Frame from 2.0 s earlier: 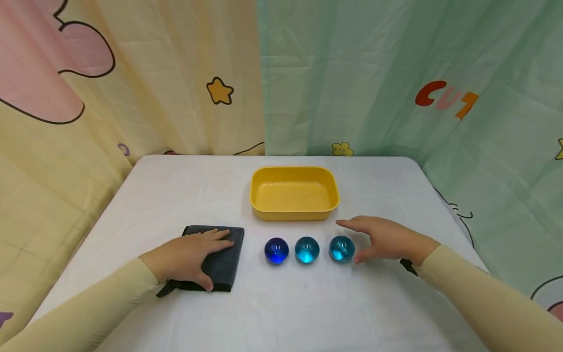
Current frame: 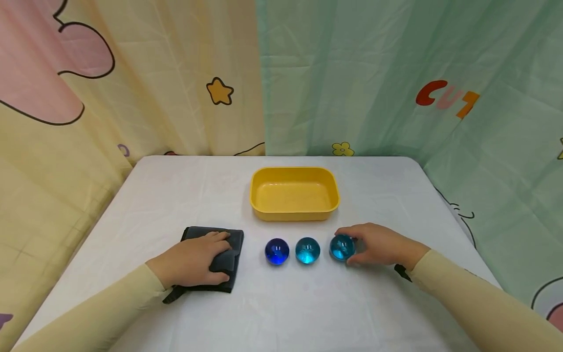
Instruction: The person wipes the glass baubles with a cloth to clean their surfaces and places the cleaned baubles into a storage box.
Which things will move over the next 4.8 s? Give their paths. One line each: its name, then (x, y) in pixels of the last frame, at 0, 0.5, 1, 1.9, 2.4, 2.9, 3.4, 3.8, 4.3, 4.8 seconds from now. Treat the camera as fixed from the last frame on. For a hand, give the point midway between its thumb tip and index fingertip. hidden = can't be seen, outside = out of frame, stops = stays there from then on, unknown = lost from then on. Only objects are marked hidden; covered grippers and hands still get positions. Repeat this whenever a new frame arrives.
dark grey cloth: (214, 259) (214, 259) (214, 258) (208, 238) (269, 218) (278, 220) stops
teal glass bauble: (342, 247) (342, 247) (342, 247) (346, 238) (303, 210) (299, 206) (291, 210) (288, 209) stops
left hand: (228, 267) (228, 261) (228, 267) (221, 227) (275, 207) stops
right hand: (339, 251) (339, 251) (339, 251) (340, 240) (300, 214) (295, 208) (290, 208) stops

